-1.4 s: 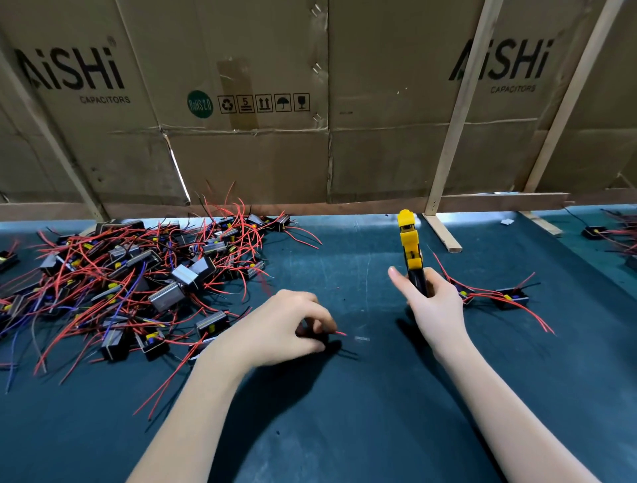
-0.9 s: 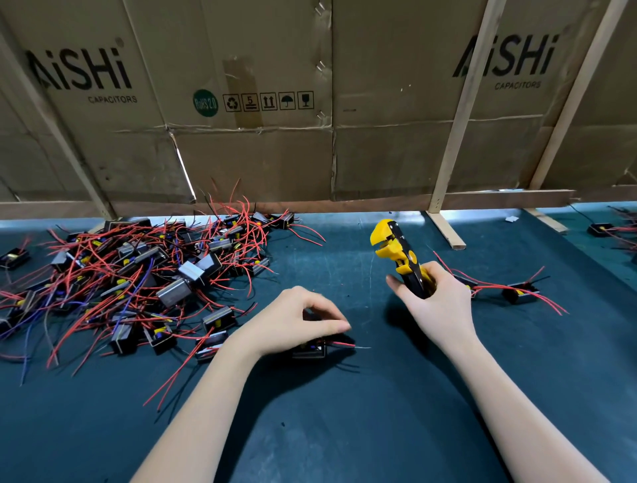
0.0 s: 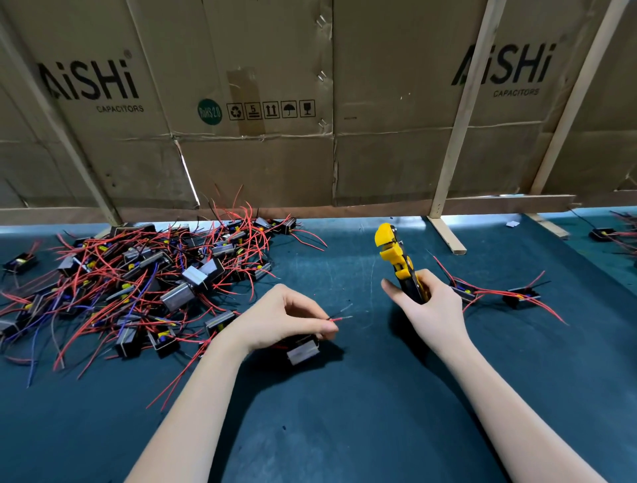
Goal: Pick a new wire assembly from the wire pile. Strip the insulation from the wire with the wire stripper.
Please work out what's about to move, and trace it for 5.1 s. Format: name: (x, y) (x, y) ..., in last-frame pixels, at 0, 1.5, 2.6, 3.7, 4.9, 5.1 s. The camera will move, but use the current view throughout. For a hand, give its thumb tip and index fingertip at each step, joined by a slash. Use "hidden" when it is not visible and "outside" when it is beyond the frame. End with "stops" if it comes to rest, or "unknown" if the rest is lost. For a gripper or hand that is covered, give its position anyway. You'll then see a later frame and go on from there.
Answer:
yellow and black wire stripper: (400, 263) (373, 282) (371, 286) (369, 291) (389, 278) (386, 280)
black box module with red wires: (303, 350) (317, 345) (319, 348) (316, 354) (291, 364) (292, 367)
left hand: (333, 323)/(333, 327) (328, 301)/(336, 317) (326, 310)/(334, 321) (325, 313)/(332, 325) (321, 316)/(320, 323) (315, 334)/(318, 332)
right hand: (384, 283)/(406, 297) (387, 288)/(411, 286) (386, 298)/(409, 295) (385, 319)/(408, 319) (387, 299)/(420, 306) (387, 300)/(418, 301)

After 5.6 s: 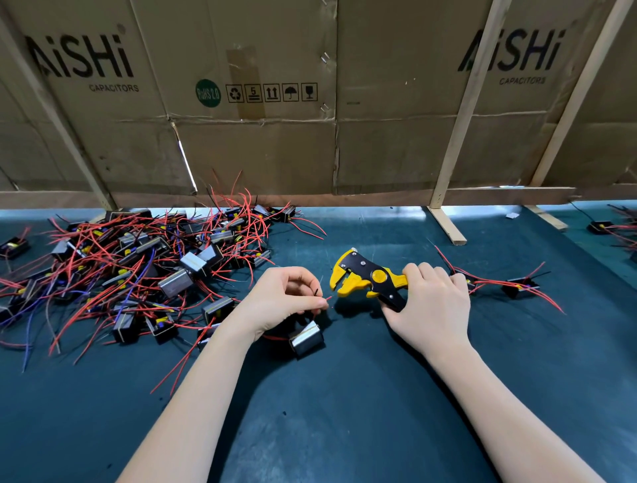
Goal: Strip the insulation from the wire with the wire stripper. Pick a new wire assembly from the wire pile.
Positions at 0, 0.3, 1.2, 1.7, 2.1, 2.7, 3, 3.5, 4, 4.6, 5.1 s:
yellow and black wire stripper: (376, 278) (375, 278) (373, 278) (371, 279) (371, 281) (382, 274) (379, 274) (420, 239) (511, 236) (439, 257) (430, 253)
black box module with red wires: (307, 340) (310, 335) (316, 333) (314, 335) (314, 339) (296, 343) (279, 336) (297, 317) (487, 242) stops
left hand: (323, 305)/(317, 297) (327, 302)/(320, 295) (327, 297)/(320, 293) (326, 302)/(321, 296) (325, 301)/(319, 294) (323, 299)/(321, 302) (327, 292)/(319, 298) (317, 286)/(311, 293) (324, 282)/(337, 275) (269, 279)/(253, 248) (273, 258)/(264, 286)
right hand: (387, 302)/(413, 290) (385, 303)/(411, 288) (385, 301)/(410, 297) (383, 302)/(409, 299) (386, 310)/(410, 313) (383, 296)/(412, 294) (380, 297)/(409, 294) (398, 257)/(432, 286) (472, 235)/(465, 258) (408, 253)/(409, 274) (405, 253)/(403, 273)

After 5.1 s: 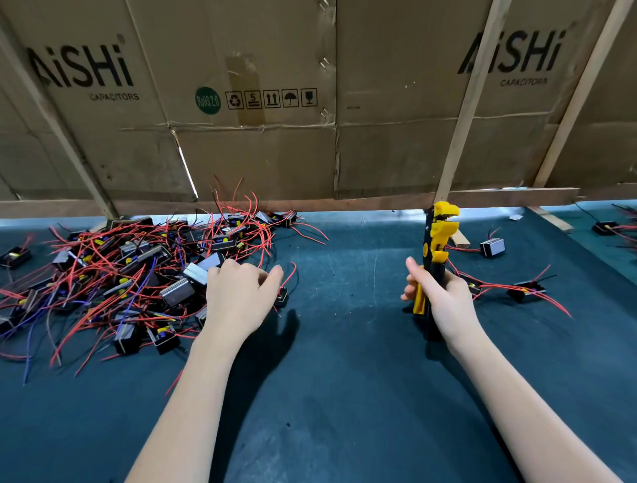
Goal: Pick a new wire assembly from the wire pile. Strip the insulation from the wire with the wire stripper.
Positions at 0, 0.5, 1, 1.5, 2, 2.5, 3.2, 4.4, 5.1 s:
yellow and black wire stripper: (434, 259) (435, 259) (444, 258) (424, 253) (410, 262) (394, 277) (384, 282) (380, 284) (375, 288)
black box module with long red wires: (281, 296) (291, 290) (331, 319) (331, 321) (318, 328) (322, 326) (322, 334) (321, 345) (316, 345)
left hand: (275, 266)/(266, 294) (299, 296)/(297, 284) (310, 306)/(339, 310) (334, 306)/(335, 307) (338, 300)/(339, 304) (343, 305)/(345, 302) (338, 303)/(335, 302) (336, 308)/(332, 308) (331, 309)/(329, 312)
right hand: (408, 260)/(407, 280) (409, 261)/(406, 280) (414, 256)/(411, 277) (396, 275)/(401, 285) (399, 282)/(431, 289) (400, 306)/(428, 289) (395, 308)/(423, 295) (393, 309)/(421, 302) (385, 320)/(418, 314)

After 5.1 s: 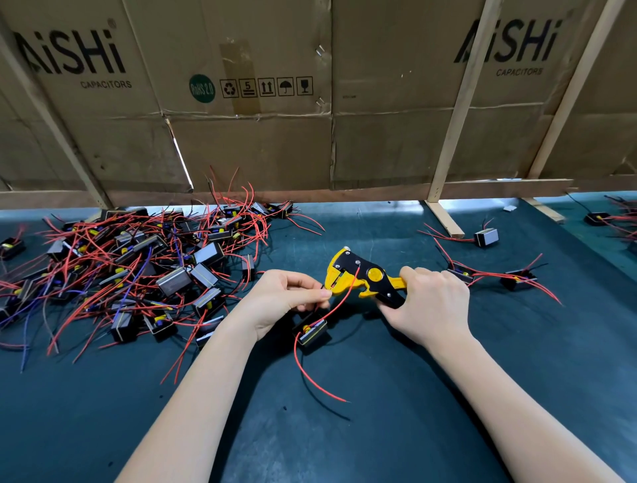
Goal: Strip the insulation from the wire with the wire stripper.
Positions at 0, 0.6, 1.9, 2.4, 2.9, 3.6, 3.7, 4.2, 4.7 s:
yellow and black wire stripper: (371, 277) (387, 268) (373, 275) (371, 274) (371, 274) (373, 273) (375, 272) (376, 274) (361, 264)
black box module with long red wires: (313, 332) (298, 322) (314, 323) (313, 328) (316, 327) (316, 322) (316, 320) (320, 341) (317, 330)
left hand: (327, 297)/(325, 299) (328, 294)/(329, 297) (332, 297)/(329, 296) (330, 299)/(329, 297) (329, 300)/(330, 302) (330, 297)/(330, 298) (331, 295)/(331, 296) (337, 277)/(335, 290) (324, 261)/(326, 278)
right hand: (380, 308)/(413, 302) (388, 291)/(423, 287) (383, 300)/(411, 285) (385, 296)/(410, 289) (384, 295)/(410, 289) (387, 302)/(413, 295) (386, 305)/(414, 297) (379, 301)/(409, 285) (373, 294)/(397, 260)

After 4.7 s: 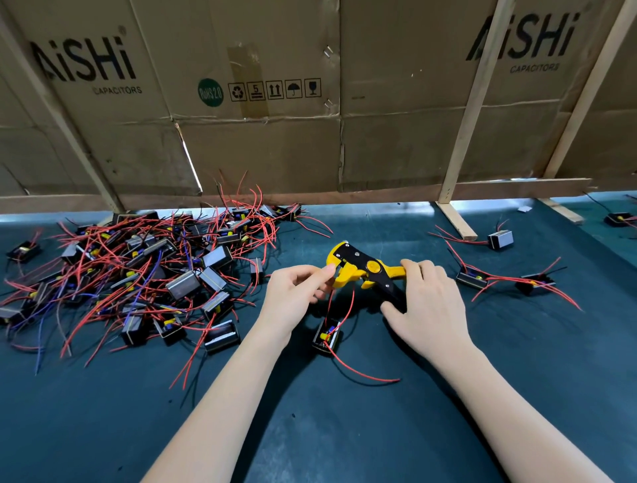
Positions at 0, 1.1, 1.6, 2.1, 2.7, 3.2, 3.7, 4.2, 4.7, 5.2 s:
yellow and black wire stripper: (370, 269) (374, 273) (378, 271) (377, 271) (376, 271) (376, 272) (374, 274) (384, 265) (420, 246) (415, 247)
black box module with long red wires: (326, 337) (323, 333) (325, 326) (325, 327) (323, 326) (320, 329) (320, 332) (317, 325) (306, 330) (297, 342)
left hand: (333, 266)/(335, 284) (327, 300)/(329, 301) (332, 296)/(331, 296) (335, 302)/(332, 303) (334, 303)/(332, 303) (331, 305)/(331, 305) (332, 307)/(332, 306) (334, 302)/(333, 304) (325, 292)/(328, 298) (324, 291)/(328, 298)
right hand: (383, 300)/(407, 265) (394, 307)/(426, 279) (398, 302)/(431, 281) (402, 292)/(435, 275) (400, 295)/(433, 279) (398, 295)/(430, 280) (402, 305)/(434, 302) (398, 295)/(435, 275) (414, 270)/(450, 277) (410, 272)/(448, 280)

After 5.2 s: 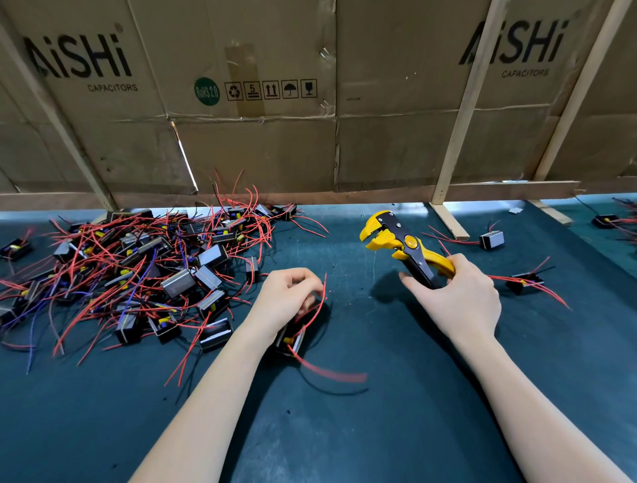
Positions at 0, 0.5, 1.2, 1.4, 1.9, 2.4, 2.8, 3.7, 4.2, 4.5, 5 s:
yellow and black wire stripper: (408, 245) (403, 249) (401, 250) (402, 250) (399, 251) (398, 253) (397, 252) (395, 255) (395, 256) (389, 260) (418, 232)
black box module with long red wires: (292, 339) (284, 334) (281, 335) (291, 337) (287, 338) (303, 319) (302, 324) (286, 333) (282, 333) (279, 334) hidden
left hand: (318, 288)/(322, 295) (314, 280)/(323, 289) (317, 271)/(325, 279) (311, 257)/(320, 267) (312, 309)/(314, 306) (310, 268)/(318, 276) (319, 277)/(331, 278) (311, 270)/(321, 278) (320, 265)/(320, 273) (315, 295)/(309, 305) (384, 312)/(388, 266)
right hand: (403, 270)/(440, 277) (401, 274)/(435, 276) (398, 276)/(435, 278) (400, 277)/(435, 278) (398, 277)/(434, 278) (397, 279)/(433, 278) (395, 279)/(432, 277) (394, 282)/(430, 279) (394, 283)/(431, 279) (388, 285)/(425, 279) (404, 262)/(425, 268)

